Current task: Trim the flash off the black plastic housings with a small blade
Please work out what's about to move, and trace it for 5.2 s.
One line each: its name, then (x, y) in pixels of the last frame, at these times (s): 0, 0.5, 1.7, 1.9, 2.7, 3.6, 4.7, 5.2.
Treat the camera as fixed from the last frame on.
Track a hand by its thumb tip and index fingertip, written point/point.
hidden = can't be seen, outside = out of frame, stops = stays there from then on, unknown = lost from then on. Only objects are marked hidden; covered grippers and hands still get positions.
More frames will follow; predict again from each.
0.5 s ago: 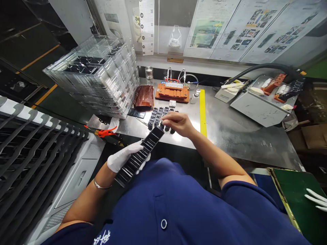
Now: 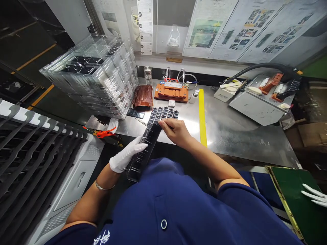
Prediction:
long black plastic housing: (145, 152) (144, 153) (137, 153) (137, 154) (141, 137) (139, 139) (145, 144) (144, 151)
small trimming blade: (161, 122) (159, 124) (159, 128) (159, 128) (159, 132) (158, 129) (163, 141) (158, 142)
left hand: (148, 143)/(152, 141) (149, 145)/(150, 143) (139, 145)/(144, 144) (139, 146)/(145, 145) (147, 148)/(131, 130) (144, 145)/(135, 135) (143, 152)/(140, 139) (142, 152)/(145, 142)
right hand: (160, 122)/(159, 129) (157, 125)/(166, 135) (161, 128)/(165, 135) (160, 129)/(167, 136) (152, 138)/(164, 137) (160, 132)/(162, 137) (161, 152)/(169, 145) (155, 158)/(164, 145)

